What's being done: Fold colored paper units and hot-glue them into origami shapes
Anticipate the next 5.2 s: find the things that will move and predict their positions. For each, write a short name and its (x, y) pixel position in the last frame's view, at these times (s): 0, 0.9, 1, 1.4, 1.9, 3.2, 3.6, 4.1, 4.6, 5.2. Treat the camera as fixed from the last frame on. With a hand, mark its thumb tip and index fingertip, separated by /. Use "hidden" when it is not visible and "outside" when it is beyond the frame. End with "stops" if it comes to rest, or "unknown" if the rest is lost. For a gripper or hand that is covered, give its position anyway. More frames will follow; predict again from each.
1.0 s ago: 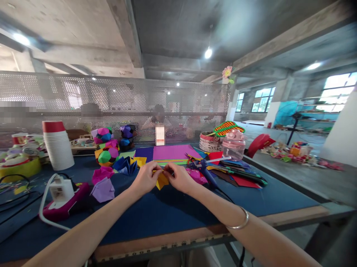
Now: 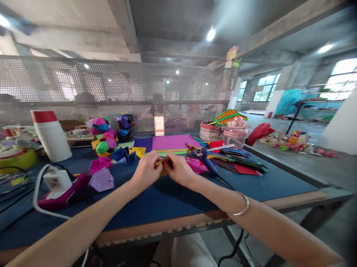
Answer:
yellow folded paper unit: (162, 167) (161, 159) (161, 161) (161, 166) (163, 165) (162, 169) (163, 169) (164, 173) (165, 163) (162, 161)
left hand: (158, 163)/(161, 166) (156, 157)/(157, 154) (158, 161)/(161, 154) (161, 157)/(163, 158) (163, 158)/(162, 158) (162, 160)/(162, 161) (161, 160)/(163, 162) (160, 165)/(160, 168) (160, 158)/(160, 160) (162, 158)/(163, 152)
right hand: (165, 164)/(167, 166) (165, 159)/(166, 159) (167, 159)/(166, 158) (166, 160)/(165, 160) (167, 159)/(165, 158) (165, 162)/(165, 164) (168, 161)/(167, 164) (168, 164)/(167, 167) (166, 159)/(166, 157) (170, 160)/(167, 159)

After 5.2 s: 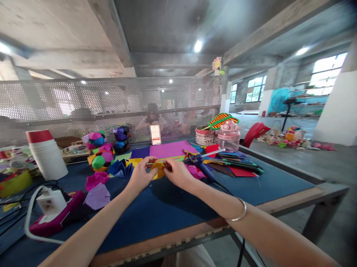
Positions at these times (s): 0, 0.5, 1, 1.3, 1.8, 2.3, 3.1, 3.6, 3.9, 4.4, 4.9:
yellow folded paper unit: (158, 171) (154, 168) (155, 170) (156, 170) (155, 168) (156, 174) (157, 176) (153, 169) (151, 169) (146, 166) (147, 168)
blue hot glue gun: (200, 163) (200, 163) (200, 163) (200, 163) (200, 163) (200, 163) (200, 163) (200, 163) (196, 161) (166, 151) (164, 169)
left hand: (158, 168)/(158, 161) (153, 166)/(156, 165) (154, 168)/(157, 166) (155, 168)/(158, 165) (159, 164)/(159, 164) (158, 172)/(159, 172) (159, 173)/(160, 175) (157, 167)/(156, 167) (153, 167)/(154, 167) (146, 166)/(148, 166) (147, 166)/(148, 169)
right hand: (166, 168)/(163, 168) (157, 172)/(159, 171) (158, 174)/(159, 180) (161, 174)/(161, 178) (159, 169)/(163, 176) (160, 170)/(163, 165) (164, 168)/(162, 171) (200, 171)/(204, 171) (191, 167)/(191, 163) (163, 158)/(165, 157) (162, 171)/(161, 167)

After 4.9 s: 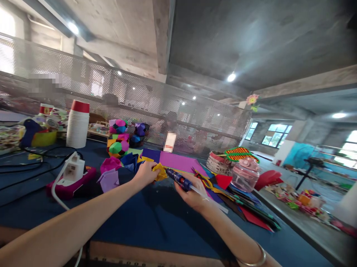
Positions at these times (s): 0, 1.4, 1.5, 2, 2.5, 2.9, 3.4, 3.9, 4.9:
yellow folded paper unit: (160, 172) (161, 173) (161, 173) (159, 168) (160, 171) (162, 172) (162, 172) (164, 178) (163, 181)
blue hot glue gun: (181, 181) (183, 181) (183, 181) (194, 178) (212, 186) (216, 188) stops
left hand: (160, 170)/(160, 174) (161, 171)/(161, 175) (161, 171)/(160, 174) (161, 167)/(162, 167) (163, 169)/(162, 170) (164, 170)/(164, 170) (166, 171)/(165, 173) (167, 176)/(168, 177) (166, 181)/(166, 182)
right hand: (177, 181)/(175, 177) (178, 182)/(177, 179) (178, 182)/(177, 179) (189, 180)/(188, 176) (205, 191)/(207, 194) (225, 205)/(226, 202) (176, 166)/(173, 169) (171, 173)/(170, 176) (169, 178)/(168, 179)

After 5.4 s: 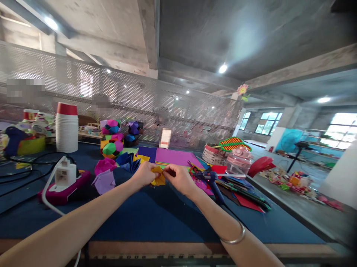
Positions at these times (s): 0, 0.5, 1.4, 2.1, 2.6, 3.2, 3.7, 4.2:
left hand: (159, 175)/(160, 177) (161, 175)/(162, 178) (159, 175)/(159, 179) (162, 167)/(162, 166) (162, 170)/(162, 171) stops
right hand: (164, 173)/(162, 174) (165, 173)/(163, 174) (166, 175)/(163, 174) (162, 172)/(162, 172) (166, 171)/(165, 167) (165, 170)/(164, 170) (168, 169)/(166, 172) (173, 162)/(169, 165)

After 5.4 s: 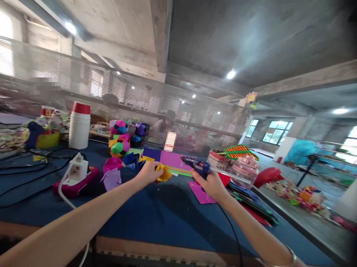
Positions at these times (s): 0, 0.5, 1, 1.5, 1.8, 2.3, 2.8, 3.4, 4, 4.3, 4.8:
yellow folded paper unit: (163, 173) (161, 172) (162, 174) (161, 172) (161, 172) (162, 170) (162, 171) (163, 173) (164, 177) (164, 178) (163, 181)
blue hot glue gun: (200, 168) (185, 177) (184, 179) (184, 178) (185, 178) (209, 178) (214, 187) (218, 188) stops
left hand: (165, 170)/(163, 174) (163, 170)/(160, 173) (163, 172)/(162, 174) (163, 171)/(160, 174) (163, 169)/(158, 173) (166, 169)/(163, 169) (165, 171)/(163, 172) (167, 171)/(165, 173) (165, 176)/(167, 176) (167, 177)/(168, 178) (164, 179)/(166, 181)
right hand: (192, 172)/(191, 174) (181, 180)/(179, 178) (179, 182)/(178, 176) (180, 182)/(178, 177) (180, 182)/(179, 177) (201, 182)/(200, 179) (211, 196)/(213, 193) (176, 173)/(176, 170) (170, 173)/(168, 174) (172, 176)/(171, 175) (167, 180)/(169, 180)

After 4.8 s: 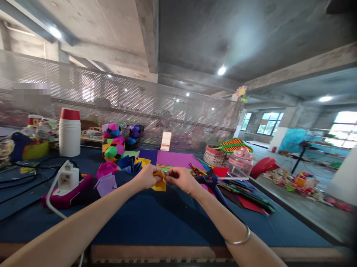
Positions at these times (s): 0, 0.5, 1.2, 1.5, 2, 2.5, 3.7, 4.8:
left hand: (160, 179)/(163, 181) (158, 179)/(158, 181) (159, 176)/(158, 179) (160, 175)/(157, 179) (160, 175)/(158, 178) (161, 173)/(160, 175) (157, 170)/(156, 172) (164, 178)/(166, 179)
right hand: (163, 179)/(165, 179) (165, 178)/(163, 179) (166, 176)/(163, 175) (165, 177)/(164, 175) (167, 174)/(165, 175) (164, 174)/(166, 176) (165, 177)/(164, 173) (168, 174)/(167, 177)

